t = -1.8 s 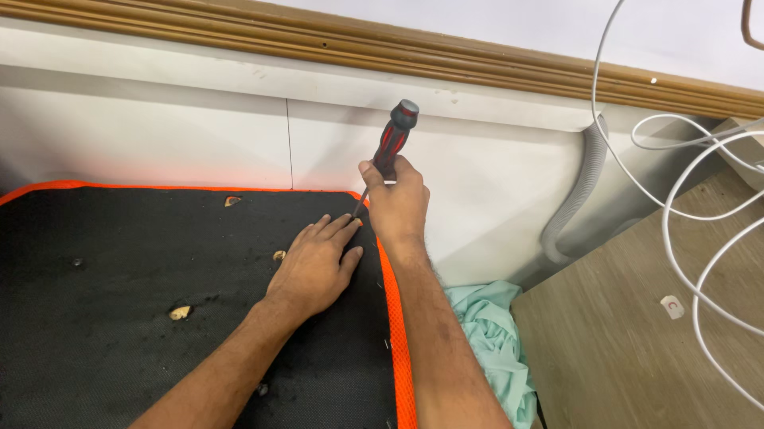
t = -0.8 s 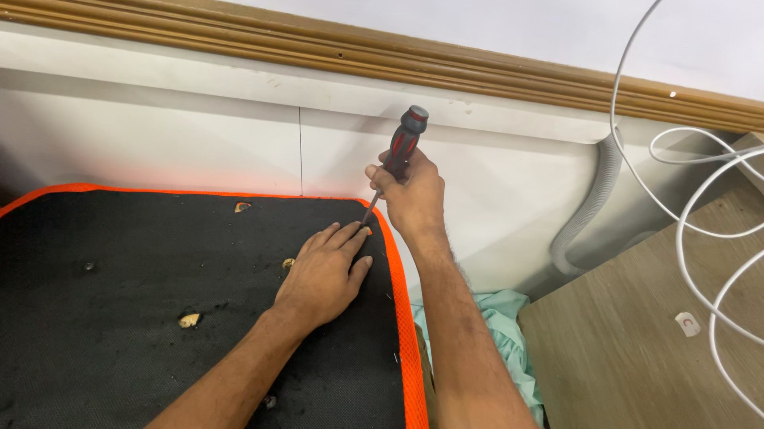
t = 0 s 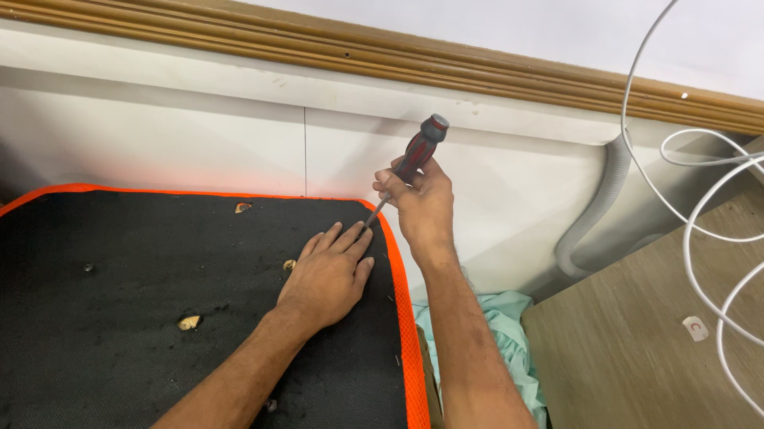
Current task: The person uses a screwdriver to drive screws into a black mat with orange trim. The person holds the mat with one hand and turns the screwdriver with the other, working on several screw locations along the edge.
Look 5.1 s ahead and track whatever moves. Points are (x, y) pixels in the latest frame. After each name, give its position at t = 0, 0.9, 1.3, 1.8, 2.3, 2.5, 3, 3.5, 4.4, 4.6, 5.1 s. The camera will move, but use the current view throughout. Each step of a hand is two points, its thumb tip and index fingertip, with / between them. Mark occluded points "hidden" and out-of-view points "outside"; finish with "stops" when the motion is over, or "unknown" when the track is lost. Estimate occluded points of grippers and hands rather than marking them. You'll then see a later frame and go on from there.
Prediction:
red and black screwdriver: (413, 160) (398, 160) (375, 156) (380, 152) (386, 152) stops
left hand: (367, 262)/(365, 232) (357, 258)/(347, 230) (360, 260)/(363, 233) stops
right hand: (384, 174)/(393, 164) (387, 176)/(387, 158) (354, 173)/(367, 160) (352, 158)/(368, 143) (370, 163)/(380, 152) (360, 168)/(379, 154) (357, 165)/(377, 155) (361, 171)/(373, 155) (373, 166)/(386, 150) (369, 170)/(382, 158) (372, 170)/(380, 154)

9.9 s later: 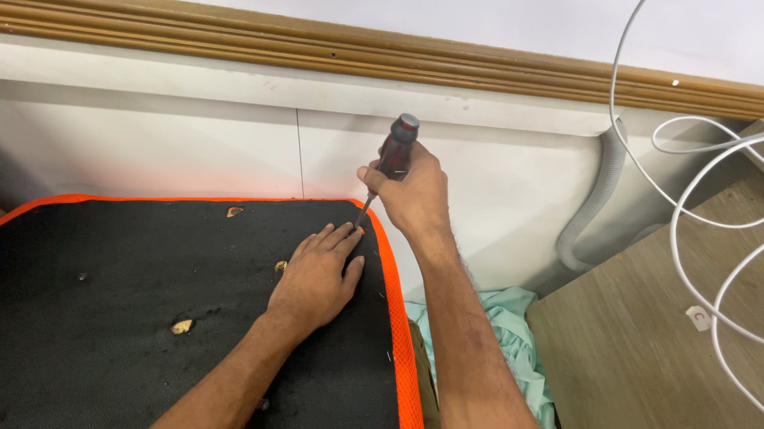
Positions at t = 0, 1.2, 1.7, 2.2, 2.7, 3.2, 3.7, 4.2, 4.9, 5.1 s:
red and black screwdriver: (393, 162) (394, 165) (389, 172) (378, 159) (393, 170) (375, 158) (390, 162) (381, 160) (384, 159) (378, 163)
right hand: (369, 177)/(384, 163) (368, 165)/(387, 157) (359, 188)/(372, 176) (358, 183)/(375, 175) (362, 180)/(374, 169) (363, 181)/(372, 164) (369, 181)/(374, 162) (350, 180)/(370, 161) (363, 175)/(370, 154) (356, 182)/(369, 168)

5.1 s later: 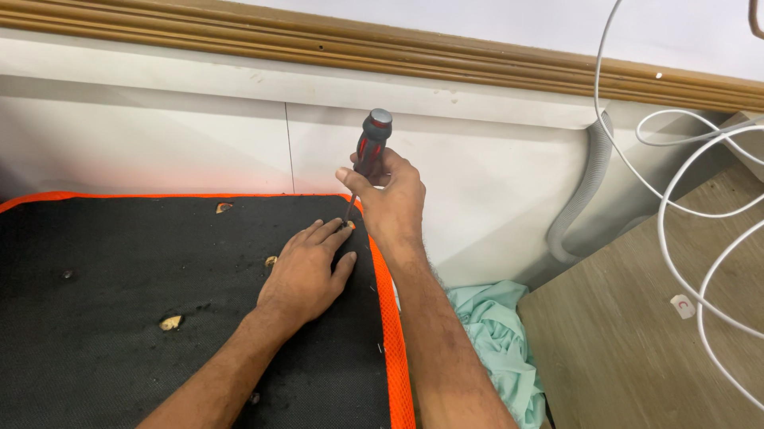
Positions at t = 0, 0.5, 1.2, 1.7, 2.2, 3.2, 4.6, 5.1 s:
red and black screwdriver: (366, 156) (380, 166) (387, 163) (382, 155) (373, 152) hidden hidden (404, 165)

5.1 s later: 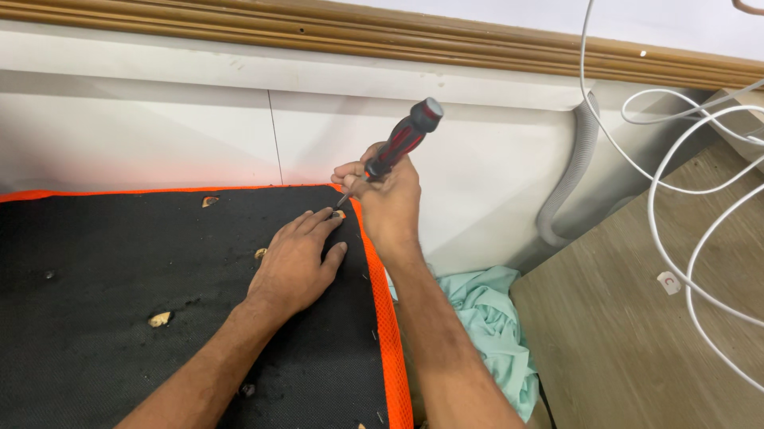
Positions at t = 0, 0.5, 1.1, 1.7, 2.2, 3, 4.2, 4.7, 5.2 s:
red and black screwdriver: (392, 153) (373, 147) (349, 130) (358, 132) (335, 136) (364, 144) (369, 150) (367, 149) (374, 145)
right hand: (355, 176)/(364, 156) (347, 179)/(350, 161) (336, 150)/(342, 117) (330, 147)/(352, 121) (326, 154)/(341, 128) (333, 157)/(356, 136) (345, 163)/(359, 135) (347, 165)/(362, 142) (342, 143)/(358, 127)

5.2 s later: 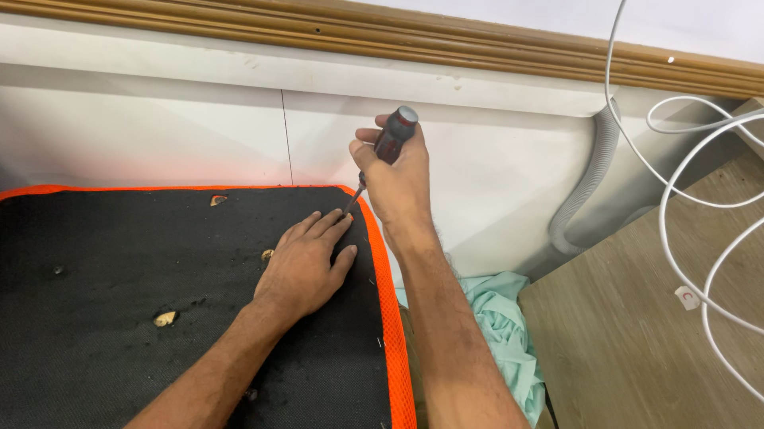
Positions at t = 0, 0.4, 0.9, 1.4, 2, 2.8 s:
red and black screwdriver: (387, 148) (360, 150) (372, 139) (370, 142) (366, 139) (383, 149)
right hand: (355, 144)/(371, 129) (316, 139)/(341, 158) (352, 151)/(367, 131) (346, 155)/(362, 141) (349, 151)/(363, 131) (357, 154)/(375, 131)

